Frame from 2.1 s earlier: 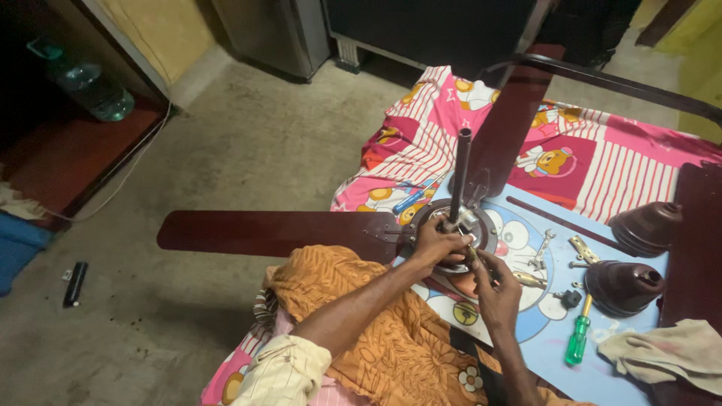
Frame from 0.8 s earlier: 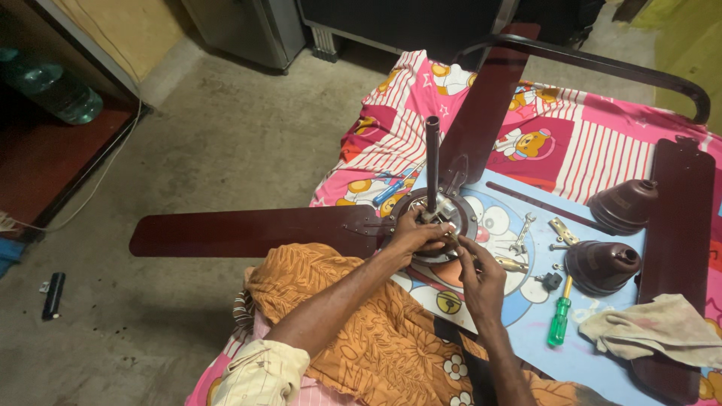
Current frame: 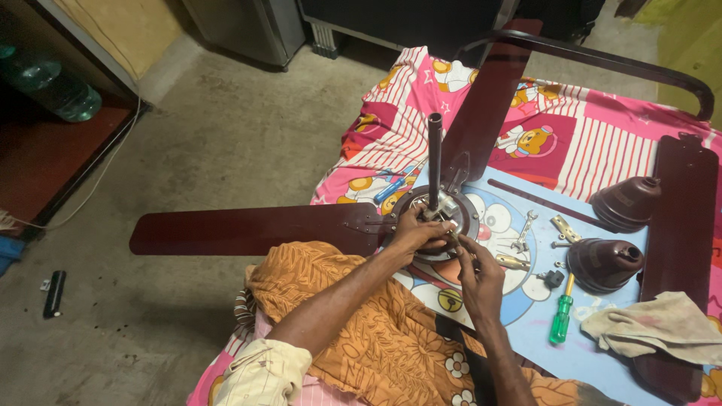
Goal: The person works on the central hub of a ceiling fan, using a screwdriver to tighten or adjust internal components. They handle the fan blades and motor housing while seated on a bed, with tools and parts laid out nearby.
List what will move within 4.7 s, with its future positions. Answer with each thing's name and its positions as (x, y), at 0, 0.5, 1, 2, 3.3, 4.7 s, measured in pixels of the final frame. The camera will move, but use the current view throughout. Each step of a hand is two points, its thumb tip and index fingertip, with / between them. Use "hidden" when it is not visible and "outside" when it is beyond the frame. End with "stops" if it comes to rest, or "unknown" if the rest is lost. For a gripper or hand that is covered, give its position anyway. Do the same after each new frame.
small translucent yellowish screwdriver: (463, 250) (464, 251) (464, 251) (463, 251) (460, 247) (480, 251)
right hand: (456, 251)/(461, 236) (458, 251)/(462, 235) (459, 250)/(461, 236) (458, 249)/(460, 234) (457, 245)/(462, 231) (470, 255)/(476, 242)

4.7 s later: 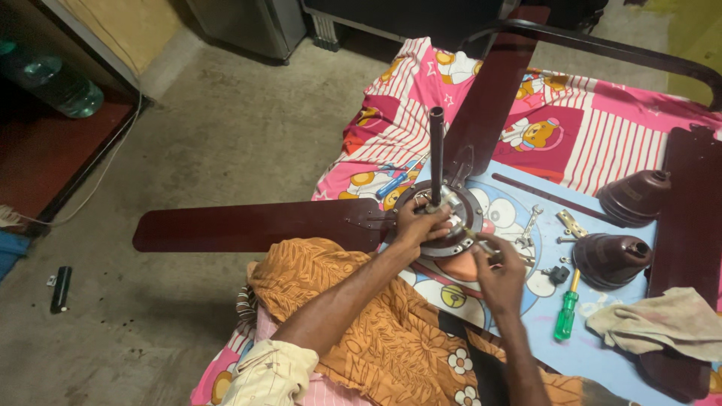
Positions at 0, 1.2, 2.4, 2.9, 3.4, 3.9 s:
green-handled screwdriver with yellow shaft: (567, 306) (585, 281) (491, 268) stops
small translucent yellowish screwdriver: (483, 244) (538, 288) stops
right hand: (473, 248)/(479, 235) (583, 291)/(593, 277) (498, 276)/(492, 261) (498, 277)/(495, 258) (498, 277)/(494, 260) (494, 284)/(486, 264)

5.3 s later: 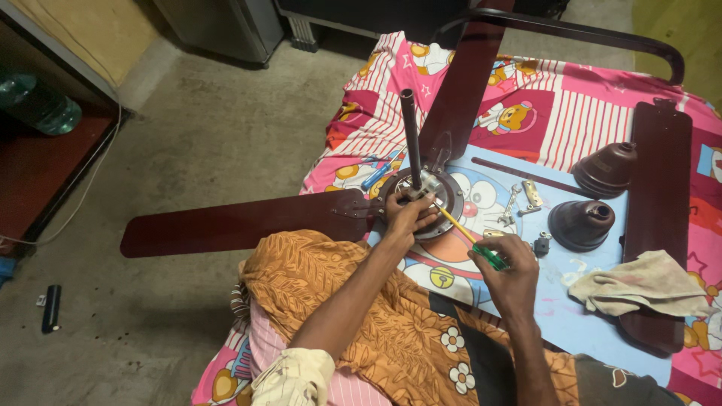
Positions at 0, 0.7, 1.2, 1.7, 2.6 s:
right hand: (470, 253)/(479, 245) (479, 247)/(488, 238) (480, 242)/(478, 242) (475, 255)/(483, 241) (477, 252)/(488, 238)

